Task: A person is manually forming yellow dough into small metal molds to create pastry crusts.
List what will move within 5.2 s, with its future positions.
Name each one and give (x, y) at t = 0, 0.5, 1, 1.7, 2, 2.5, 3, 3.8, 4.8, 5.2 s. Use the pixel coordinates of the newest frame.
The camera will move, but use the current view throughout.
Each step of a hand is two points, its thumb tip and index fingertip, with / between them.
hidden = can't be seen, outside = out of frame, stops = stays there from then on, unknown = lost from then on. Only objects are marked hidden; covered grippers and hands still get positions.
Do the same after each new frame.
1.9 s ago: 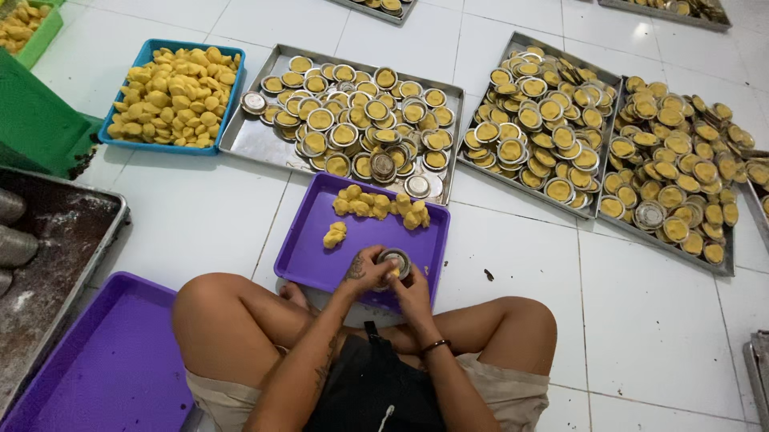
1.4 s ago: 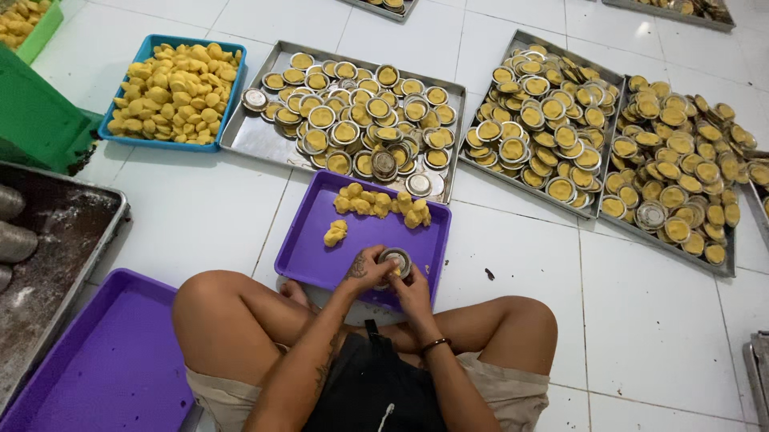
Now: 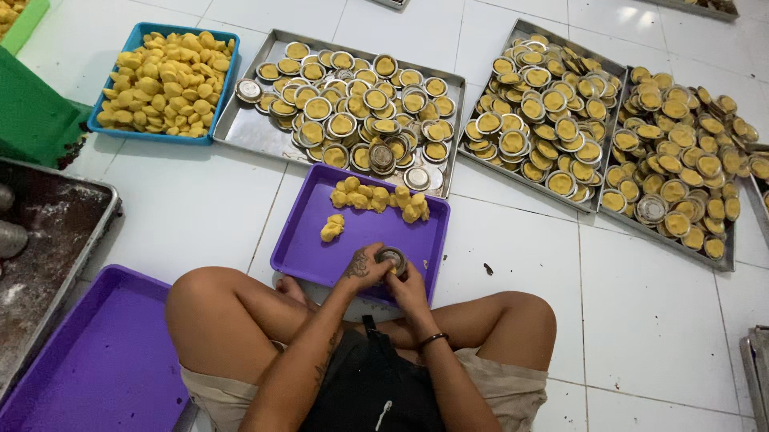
left hand: (395, 261)/(388, 256) (394, 256)/(390, 257) (399, 256)/(397, 262) (398, 249)/(395, 249) (399, 252)/(394, 249) (402, 255)/(399, 261) (395, 245)/(394, 258) (402, 251)/(396, 260) (397, 257)/(393, 262) (396, 256)/(390, 263)
right hand: (384, 266)/(388, 263) (395, 271)/(395, 269) (408, 258)/(403, 260) (413, 247)/(397, 260) (408, 254)/(396, 264) (402, 258)/(396, 270) (401, 256)/(394, 254) (402, 254)/(394, 256) (396, 263)/(391, 266) (397, 263)/(394, 266)

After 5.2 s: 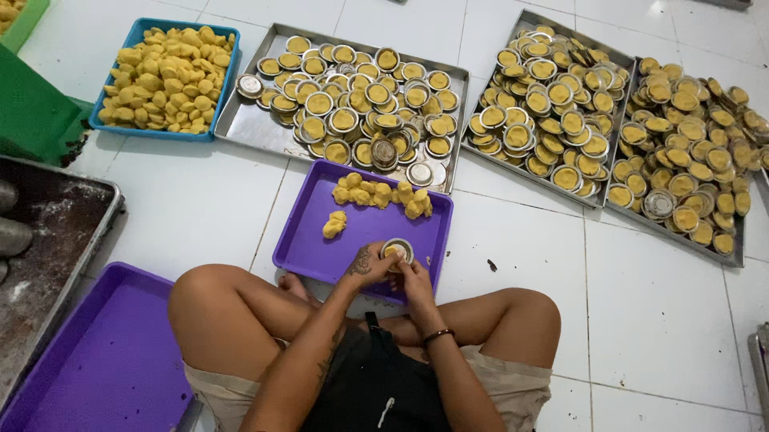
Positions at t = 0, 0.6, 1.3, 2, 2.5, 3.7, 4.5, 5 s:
small round metal mold: (396, 253) (395, 254) (395, 253) (367, 239) hidden (398, 247) (401, 248) (394, 252)
yellow dough piece: (390, 253) (390, 254) (390, 255) (371, 244) hidden hidden hidden hidden
yellow dough lump: (333, 228) (333, 228) (333, 228) (333, 228) (338, 223) (394, 253) (405, 251) (401, 254)
left hand: (399, 252)/(393, 259) (399, 254)/(394, 260) (397, 256)/(395, 258) (373, 238)/(366, 241) (357, 249)/(352, 234) (401, 260)/(399, 249) (399, 244)/(390, 242) (395, 247)/(387, 251)
right hand: (401, 259)/(398, 262) (402, 257)/(397, 261) (400, 260)/(396, 267) (370, 282)/(383, 248) (370, 283)/(379, 258) (406, 244)/(402, 251) (403, 249)/(403, 245) (396, 252)/(396, 248)

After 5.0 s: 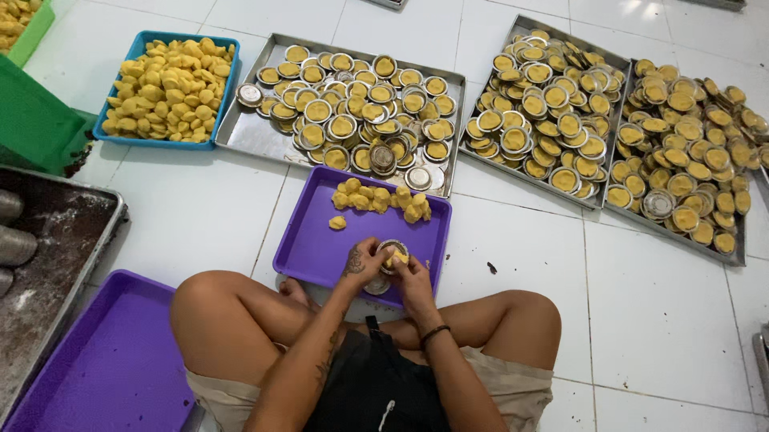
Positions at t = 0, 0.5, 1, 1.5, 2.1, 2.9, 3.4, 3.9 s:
small round metal mold: (392, 256) (391, 256) (391, 258) (390, 257) (389, 259) (391, 262) (392, 258) (413, 254)
yellow dough lump: (398, 257) (395, 257) (397, 258) (399, 259) (398, 259) (397, 261) (399, 257) (413, 254)
right hand: (393, 255)/(394, 252) (397, 255)/(395, 253) (395, 259)/(394, 255) (395, 259)/(393, 254) (394, 259)/(393, 252) (390, 264)/(389, 257) (393, 257)/(394, 249) (418, 253)/(418, 250)

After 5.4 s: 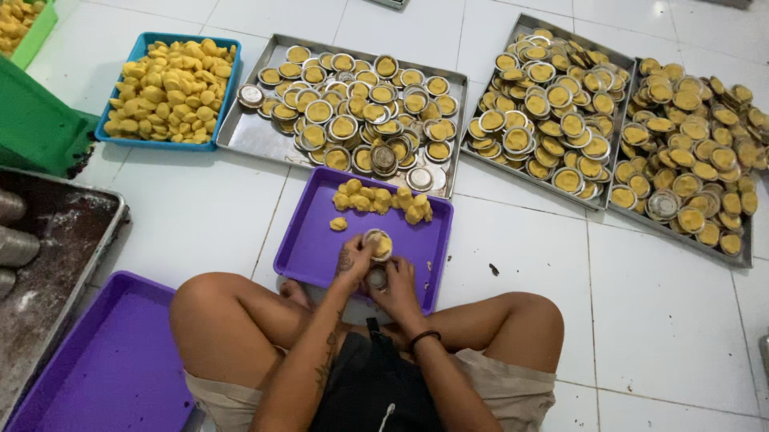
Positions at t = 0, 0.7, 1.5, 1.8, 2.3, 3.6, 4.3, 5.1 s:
small round metal mold: (377, 245) (379, 250) (381, 213) (360, 221) stops
yellow dough lump: (380, 246) (381, 250) (381, 213) (360, 221) stops
left hand: (375, 237)/(371, 248) (384, 251)/(379, 253) (369, 228)/(371, 232) (384, 240)/(382, 243) (388, 243)/(386, 245) (392, 254)/(389, 253) (393, 262)/(392, 259) (390, 248)/(380, 237)
right hand: (368, 287)/(381, 264) (388, 269)/(395, 270) (387, 275)/(394, 276) (387, 275)/(393, 275) (384, 276)/(392, 275) (386, 277)/(390, 277) (386, 273)/(389, 274) (401, 255)/(398, 257)

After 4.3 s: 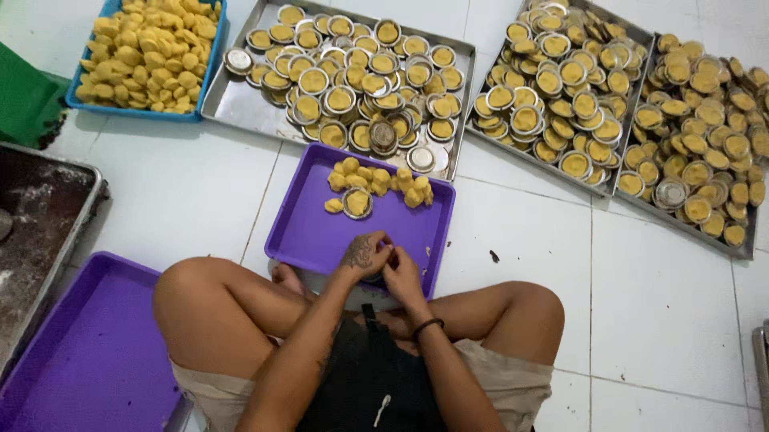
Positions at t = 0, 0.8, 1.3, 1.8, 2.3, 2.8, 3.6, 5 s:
yellow dough piece: hidden (378, 228) (389, 247) (391, 254) stops
left hand: (391, 246)/(390, 243) (388, 233)/(378, 221) (394, 243)/(392, 240) (399, 243)/(394, 239) (393, 237)/(391, 240) (394, 241)/(390, 243) (388, 241)/(384, 244) (389, 234)/(385, 237)
right hand: (383, 257)/(387, 258) (399, 240)/(397, 242) (395, 238)/(393, 246) (399, 235)/(392, 246) (398, 238)/(392, 243) (393, 239)/(388, 241) (388, 241)/(386, 242) (396, 240)/(387, 241)

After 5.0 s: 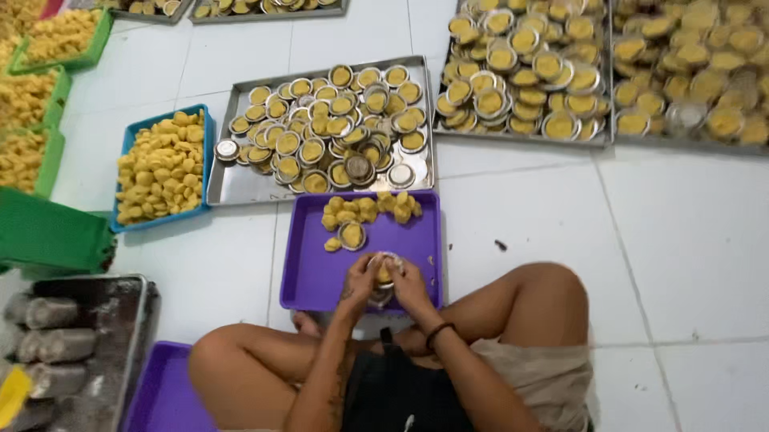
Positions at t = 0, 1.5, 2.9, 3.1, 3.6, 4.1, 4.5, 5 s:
small round metal mold: (384, 271) (380, 253) (355, 237) (355, 237) (355, 237) hidden hidden hidden
small round metal mold: hidden hidden (388, 263) (377, 259) (368, 249) (360, 240) stops
small round metal mold: hidden hidden hidden hidden (380, 285) (388, 267) (383, 271) (383, 264)
yellow dough piece: (384, 274) (380, 253) (355, 237) (355, 237) (355, 237) hidden hidden hidden
yellow dough piece: (332, 244) (332, 244) (390, 262) (380, 260) (370, 250) (360, 240) stops
yellow dough piece: hidden hidden hidden (323, 215) (330, 216) (386, 265) (383, 274) (383, 264)
left hand: (381, 254)/(382, 258) (378, 252)/(381, 256) (385, 269)/(380, 252) (375, 256)/(375, 256) (347, 225)/(340, 212) (388, 270)/(378, 264) (380, 262)/(377, 264) (376, 258)/(376, 255)
right hand: (386, 259)/(382, 261) (387, 263)/(386, 263) (392, 261)/(390, 255) (384, 260)/(381, 255) (377, 281)/(384, 273) (383, 262)/(387, 262) (383, 262)/(380, 263) (393, 258)/(389, 264)

